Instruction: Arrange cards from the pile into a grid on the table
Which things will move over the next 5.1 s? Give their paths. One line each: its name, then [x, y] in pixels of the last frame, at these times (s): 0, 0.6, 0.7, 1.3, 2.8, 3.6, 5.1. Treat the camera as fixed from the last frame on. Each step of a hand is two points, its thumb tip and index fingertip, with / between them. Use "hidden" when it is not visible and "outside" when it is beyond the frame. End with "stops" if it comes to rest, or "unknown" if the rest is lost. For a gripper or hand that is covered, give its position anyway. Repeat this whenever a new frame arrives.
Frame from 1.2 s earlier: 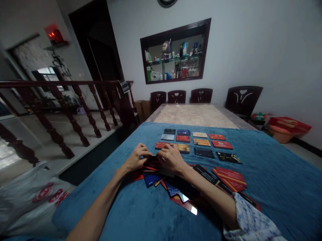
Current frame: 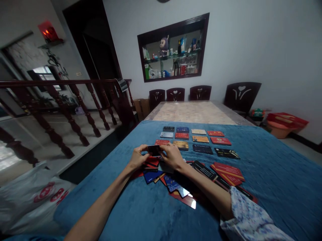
black card with white text: [153, 151] [154, 150] [154, 151] [151, 150] [162, 136] [168, 125] [169, 127]
left hand: [150, 153]/[152, 151] [148, 150]/[150, 149] [148, 151]/[150, 147] [145, 154]/[148, 147] [154, 142]/[158, 135] [162, 130]/[165, 126] [163, 131]/[166, 130]
right hand: [160, 152]/[158, 151] [161, 149]/[158, 148] [159, 149]/[157, 148] [159, 151]/[155, 147] [167, 142]/[167, 135] [174, 130]/[174, 127] [174, 133]/[174, 129]

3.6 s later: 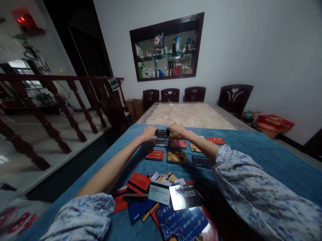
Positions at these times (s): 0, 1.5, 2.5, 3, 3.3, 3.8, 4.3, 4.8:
left hand: [155, 138]/[158, 133] [156, 138]/[160, 136] [154, 134]/[159, 130] [156, 138]/[158, 139] [150, 146]/[153, 147] [137, 170]/[141, 172] [130, 189]/[138, 181] [127, 193]/[140, 180]
right hand: [169, 138]/[169, 134] [170, 140]/[169, 135] [169, 131]/[168, 131] [168, 137]/[167, 138] [167, 142]/[167, 145] [152, 170]/[151, 170] [141, 199]/[147, 186] [139, 199]/[144, 187]

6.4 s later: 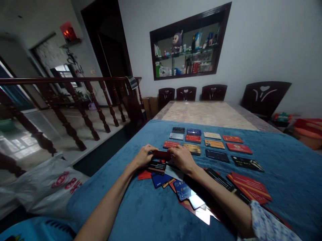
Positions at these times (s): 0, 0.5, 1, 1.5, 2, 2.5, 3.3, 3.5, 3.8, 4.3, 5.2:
red card with black stripe: [162, 155] [163, 150] [164, 149] [165, 143] [178, 139] [195, 134] [194, 135] [194, 135] stops
left hand: [152, 155]/[160, 152] [154, 150]/[159, 147] [156, 148]/[160, 145] [157, 145]/[161, 138] [170, 144]/[174, 132] [186, 139]/[190, 129] [186, 138]/[190, 135] [186, 139]/[189, 136] [185, 140]/[188, 138] [184, 140]/[188, 138] [186, 144]/[190, 142]
right hand: [172, 155]/[168, 154] [173, 153]/[167, 145] [173, 152]/[167, 144] [175, 143]/[169, 138] [187, 143]/[184, 135] [202, 139]/[201, 132] [200, 140]/[201, 137] [200, 141]/[200, 137] [200, 142]/[199, 139] [200, 141]/[198, 138] [206, 145]/[202, 141]

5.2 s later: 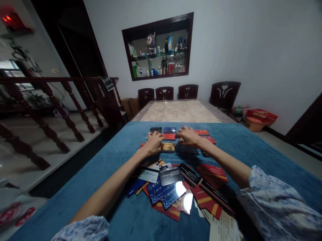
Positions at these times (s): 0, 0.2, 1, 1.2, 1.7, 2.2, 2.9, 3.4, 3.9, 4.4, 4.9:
glossy black card with white text: [171, 176] [171, 176] [171, 177] [171, 177] [170, 177] [169, 167] [164, 161] [166, 159] [167, 157] [166, 154] [163, 146]
left hand: [161, 145]/[166, 142] [160, 149]/[165, 148] [163, 182]/[167, 176] [163, 187]/[168, 178] [164, 183]/[167, 177] [159, 168]/[166, 168] [153, 164]/[160, 157] [154, 161]/[160, 156] [156, 160]/[161, 152] [156, 159]/[161, 146] [153, 152]/[159, 141]
right hand: [179, 143]/[176, 140] [181, 149]/[177, 148] [186, 180]/[172, 167] [187, 180]/[171, 168] [184, 181]/[172, 170] [178, 167]/[174, 167] [175, 162]/[167, 155] [175, 161]/[169, 152] [176, 156]/[171, 151] [175, 155]/[170, 149] [171, 151]/[167, 143]

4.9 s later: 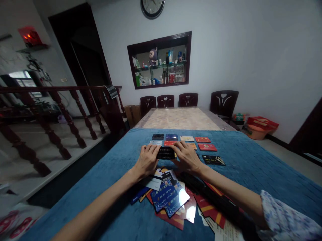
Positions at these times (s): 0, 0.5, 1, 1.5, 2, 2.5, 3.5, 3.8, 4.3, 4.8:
glossy black card with white text: [166, 153] [162, 144] [161, 139] [159, 136] stops
left hand: [157, 158]/[162, 148] [154, 150]/[159, 141] [154, 144]/[158, 138] [153, 139]/[157, 136] [153, 138]/[156, 137] [153, 139]/[156, 138] [153, 139]/[157, 135] [150, 139]/[154, 134] [147, 146]/[152, 142] [146, 160]/[153, 157]
right hand: [173, 157]/[170, 149] [168, 149]/[167, 141] [166, 143]/[165, 138] [164, 140]/[164, 136] [163, 138]/[163, 135] [165, 139]/[164, 137] [165, 140]/[164, 136] [165, 139]/[163, 135] [164, 144]/[163, 143] [162, 163]/[161, 160]

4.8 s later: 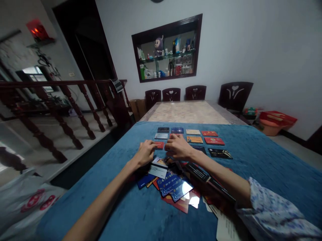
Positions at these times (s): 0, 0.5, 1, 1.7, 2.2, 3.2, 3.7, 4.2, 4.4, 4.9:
pale gray card with black stripe: [158, 170] [157, 170] [159, 169] [163, 164] [163, 158] [161, 154] [159, 153] [159, 151] [159, 150] [163, 146]
left hand: [152, 151]/[158, 149] [152, 161]/[156, 163] [154, 166]/[158, 168] [157, 166]/[160, 166] [155, 158]/[159, 159] [157, 156]/[159, 152] [152, 152]/[154, 152] [150, 152]/[153, 149] [150, 151]/[153, 147] [154, 148]/[157, 143]
right hand: [168, 154]/[166, 152] [160, 180]/[160, 167] [165, 176]/[162, 165] [169, 169]/[167, 163] [170, 160]/[168, 160] [164, 153]/[163, 153] [164, 151]/[162, 151] [167, 151]/[162, 147] [167, 152]/[162, 144] [170, 147]/[166, 140]

